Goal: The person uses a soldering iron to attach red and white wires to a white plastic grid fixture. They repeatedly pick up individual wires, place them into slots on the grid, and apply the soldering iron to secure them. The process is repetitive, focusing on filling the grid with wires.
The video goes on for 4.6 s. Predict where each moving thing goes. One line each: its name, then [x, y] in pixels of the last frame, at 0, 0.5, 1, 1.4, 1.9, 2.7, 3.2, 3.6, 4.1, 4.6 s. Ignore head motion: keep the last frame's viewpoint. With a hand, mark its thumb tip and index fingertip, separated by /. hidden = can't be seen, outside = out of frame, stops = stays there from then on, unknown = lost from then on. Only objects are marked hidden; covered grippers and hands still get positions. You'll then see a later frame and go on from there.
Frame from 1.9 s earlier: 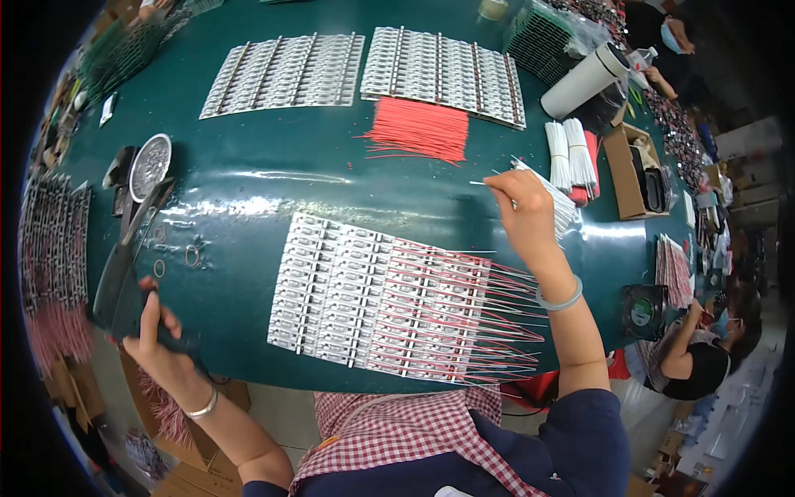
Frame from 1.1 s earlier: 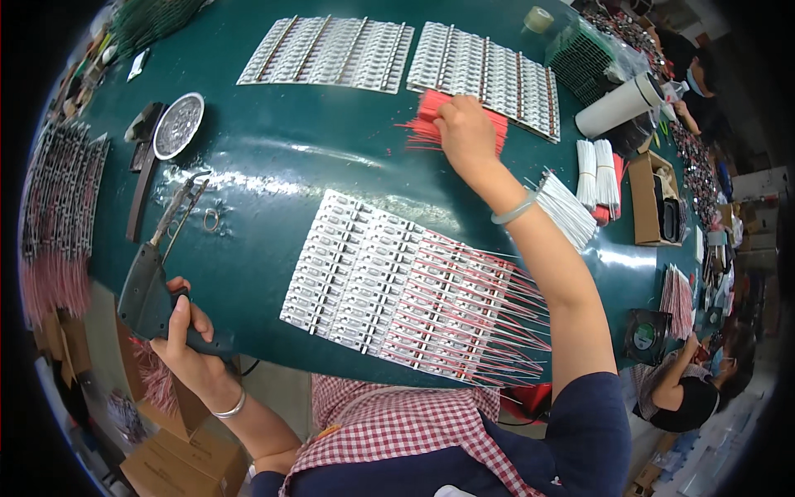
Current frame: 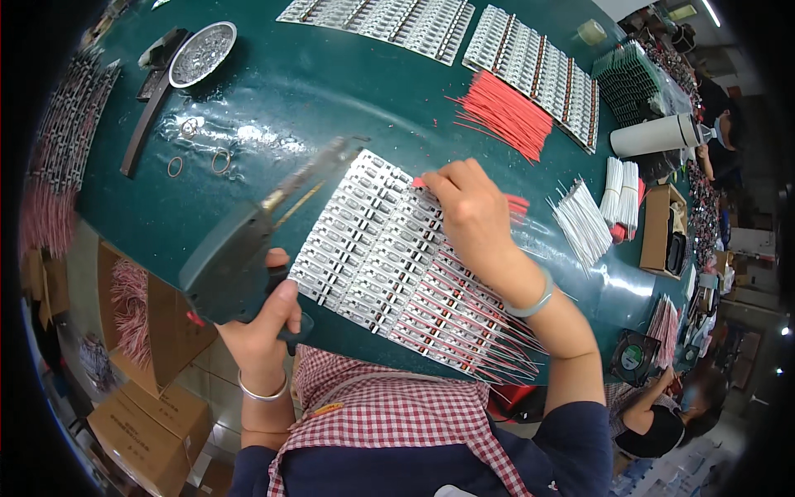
dark green soldering gun: [236, 252] [328, 254] [342, 252] [319, 262] [326, 265] [335, 266] [319, 276] [326, 278] [317, 282] [302, 291]
small bunch of red wires: [470, 195] [462, 203] [461, 204] [461, 205] [459, 210] [457, 211] [457, 217] [452, 220] [451, 221] [448, 229]
left hand: [287, 286]/[258, 243] [352, 286]/[337, 269] [355, 284]/[345, 265] [345, 292]/[333, 276] [349, 294]/[336, 281] [346, 293]/[340, 279] [341, 301]/[331, 285] [340, 303]/[332, 288] [339, 305]/[328, 292] [327, 314]/[314, 295]
right hand: [441, 196]/[431, 180] [433, 208]/[426, 188] [430, 209]/[426, 187] [430, 209]/[426, 188] [429, 218]/[423, 191] [425, 215]/[421, 192] [428, 224]/[422, 198] [422, 229]/[416, 203] [418, 227]/[415, 205] [422, 239]/[416, 211]

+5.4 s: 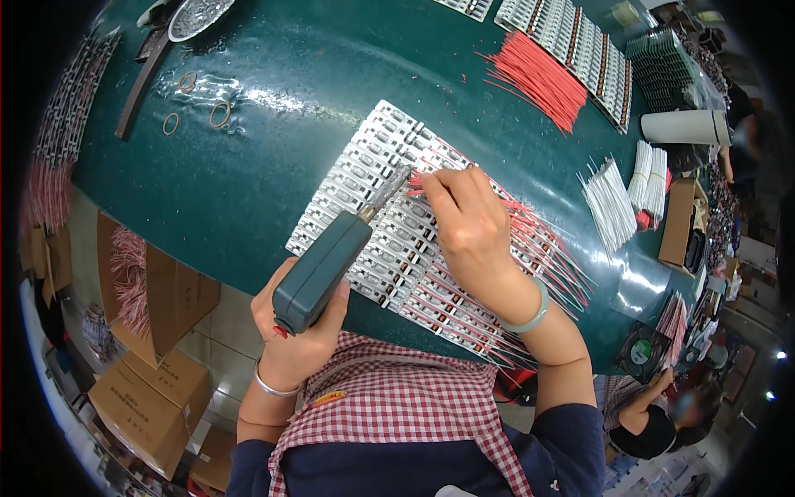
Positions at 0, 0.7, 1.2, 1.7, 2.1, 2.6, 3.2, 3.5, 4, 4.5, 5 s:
dark green soldering gun: [328, 257] [304, 268] [319, 269] [305, 277] [306, 281] [313, 284] [296, 292] [301, 293] [306, 293] [289, 303] [302, 304]
small bunch of red wires: [471, 201] [467, 209] [464, 211] [464, 213] [458, 218] [457, 220] [456, 226] [449, 229] [449, 230] [446, 235] [442, 238]
left hand: [341, 283]/[333, 270] [331, 295]/[317, 279] [335, 295]/[326, 284] [329, 302]/[317, 283] [328, 307]/[316, 291] [329, 307]/[322, 297] [321, 315]/[309, 298] [321, 318]/[310, 303] [324, 318]/[313, 303] [315, 325]/[303, 305] [318, 325]/[309, 313]
right hand: [440, 207]/[432, 179] [438, 212]/[433, 186] [433, 213]/[426, 186] [435, 210]/[424, 187] [424, 224]/[418, 199] [425, 224]/[419, 199] [422, 229]/[417, 205] [415, 235]/[410, 209] [415, 235]/[411, 211] [415, 239]/[409, 216] [409, 245]/[403, 219]

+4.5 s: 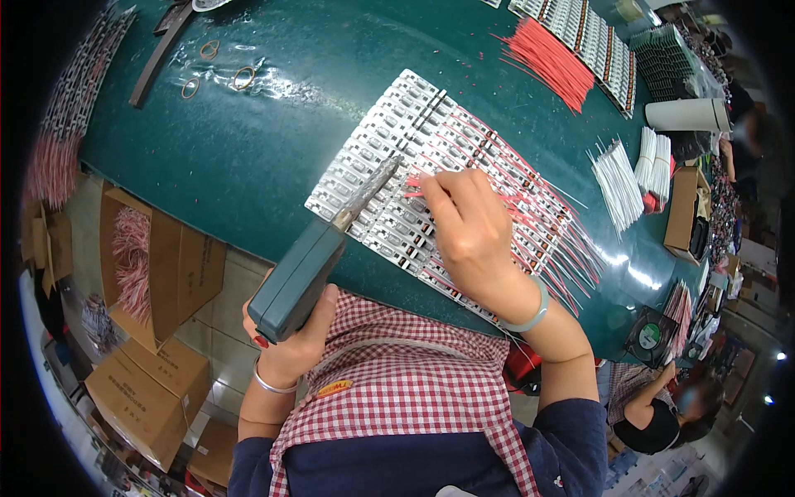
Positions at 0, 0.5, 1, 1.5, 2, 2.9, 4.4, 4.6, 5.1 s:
dark green soldering gun: [303, 267] [317, 268] [302, 274] [307, 278] [306, 281] [307, 288] [304, 297] [304, 296] [289, 304]
small bunch of red wires: [467, 199] [462, 202] [461, 204] [455, 209] [454, 210] [449, 221] [444, 228] stops
left hand: [330, 291]/[318, 270] [333, 292]/[324, 278] [325, 298]/[316, 278] [324, 301]/[317, 282] [325, 303]/[317, 288] [321, 309]/[314, 294] [320, 316]/[311, 303] [320, 316]/[312, 303] [315, 321]/[302, 303]
right hand: [435, 204]/[431, 179] [429, 210]/[424, 183] [429, 209]/[424, 184] [423, 217]/[417, 192] [422, 217]/[418, 191] [419, 229]/[410, 203] [413, 235]/[404, 209] [412, 232]/[402, 210] [412, 240]/[402, 216]

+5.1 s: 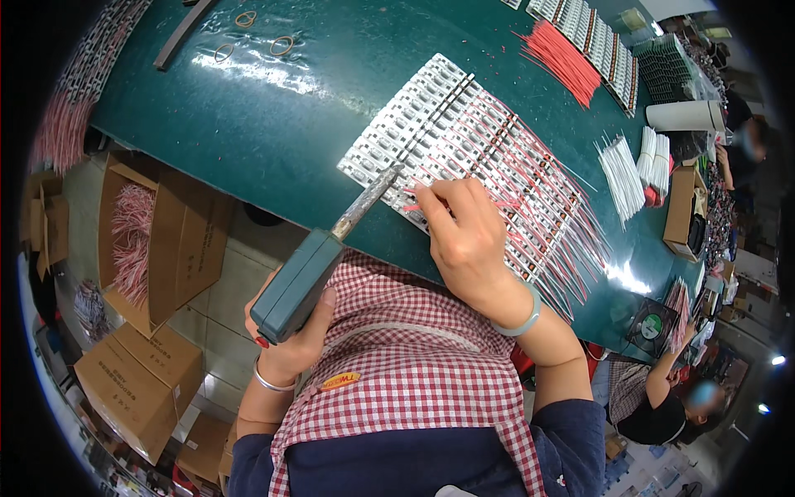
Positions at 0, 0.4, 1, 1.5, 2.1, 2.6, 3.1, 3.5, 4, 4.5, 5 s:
dark green soldering gun: [303, 273] [309, 277] [316, 274] [304, 279] [305, 282] [312, 281] [292, 287] [287, 281] [302, 287] [244, 286] [133, 19]
small bunch of red wires: [463, 205] [458, 210] [457, 213] [458, 214] [453, 216] [454, 215] [453, 216] [456, 217] [447, 214] [448, 213] [442, 219]
left hand: [330, 293]/[318, 273] [329, 297]/[320, 278] [330, 298]/[324, 283] [326, 302]/[316, 281] [325, 305]/[314, 289] [327, 304]/[319, 291] [322, 308]/[309, 289] [319, 303]/[301, 278] [322, 308]/[312, 292] [276, 293]/[257, 281] [174, 30]/[168, 30]
right hand: [432, 214]/[425, 188] [429, 218]/[422, 194] [427, 218]/[418, 194] [426, 218]/[420, 194] [420, 222]/[415, 198] [422, 223]/[416, 197] [421, 223]/[416, 198] [423, 227]/[420, 202] [417, 223]/[415, 200] [415, 223]/[414, 201] [410, 230]/[407, 209]

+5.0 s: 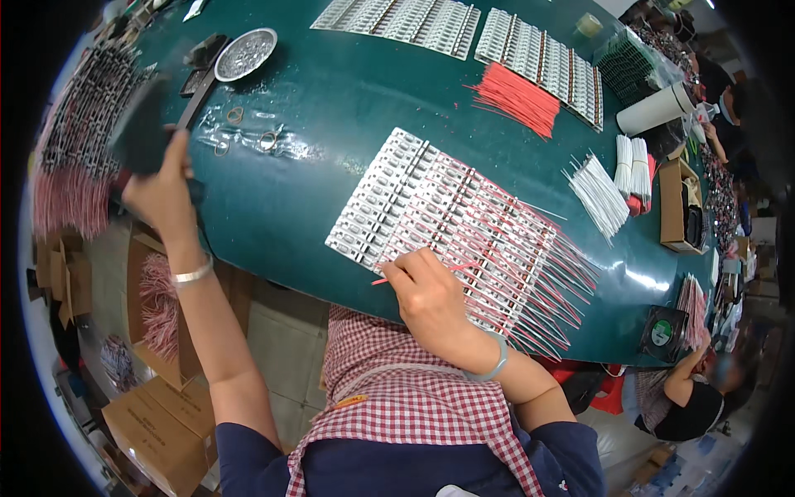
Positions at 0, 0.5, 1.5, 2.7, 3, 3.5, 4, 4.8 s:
dark green soldering gun: [143, 124] [188, 182] [198, 248] [287, 340] [311, 347] [321, 350] [320, 351] [311, 355]
small bunch of red wires: [421, 273] [524, 113] hidden hidden hidden hidden hidden hidden
small bunch of white wires: hidden hidden [603, 186] [425, 277] stops
left hand: [179, 135]/[174, 135] [226, 196]/[216, 185] [237, 269]/[219, 247] [321, 363]/[300, 337] [334, 363]/[322, 351] stops
right hand: [395, 286]/[390, 269] [501, 115]/[496, 107] [597, 182]/[593, 174] [402, 278]/[390, 267] [405, 278]/[390, 267] [404, 283]/[390, 268] [404, 282]/[390, 266] [406, 286]/[396, 265]

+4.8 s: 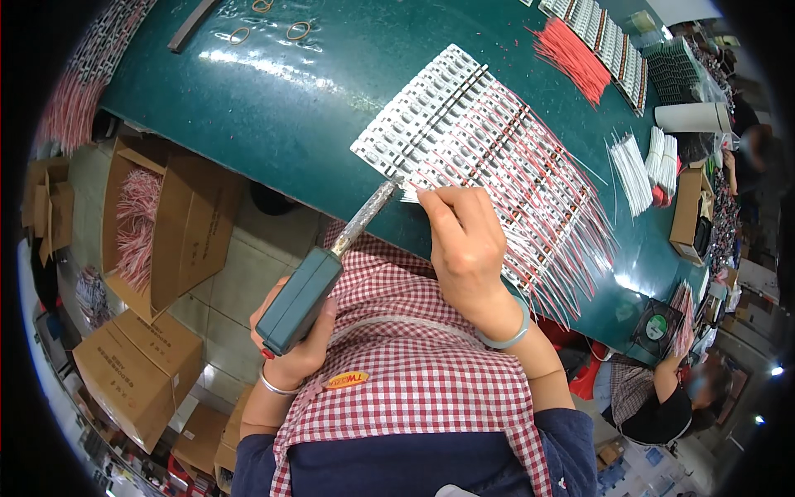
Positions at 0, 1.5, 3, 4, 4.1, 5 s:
dark green soldering gun: [304, 288] [317, 281] [323, 272] [324, 274] [324, 273] [303, 264]
small bunch of white wires: [461, 214] [467, 202] [474, 193] [471, 191] [471, 190] [604, 123]
left hand: [328, 307]/[317, 288] [334, 299]/[326, 283] [342, 288]/[335, 271] [344, 288]/[337, 271] [344, 288]/[337, 270] [331, 281]/[317, 255]
right hand: [434, 218]/[429, 191] [444, 206]/[437, 179] [454, 193]/[447, 167] [448, 192]/[444, 165] [450, 194]/[444, 165] [580, 117]/[578, 118]

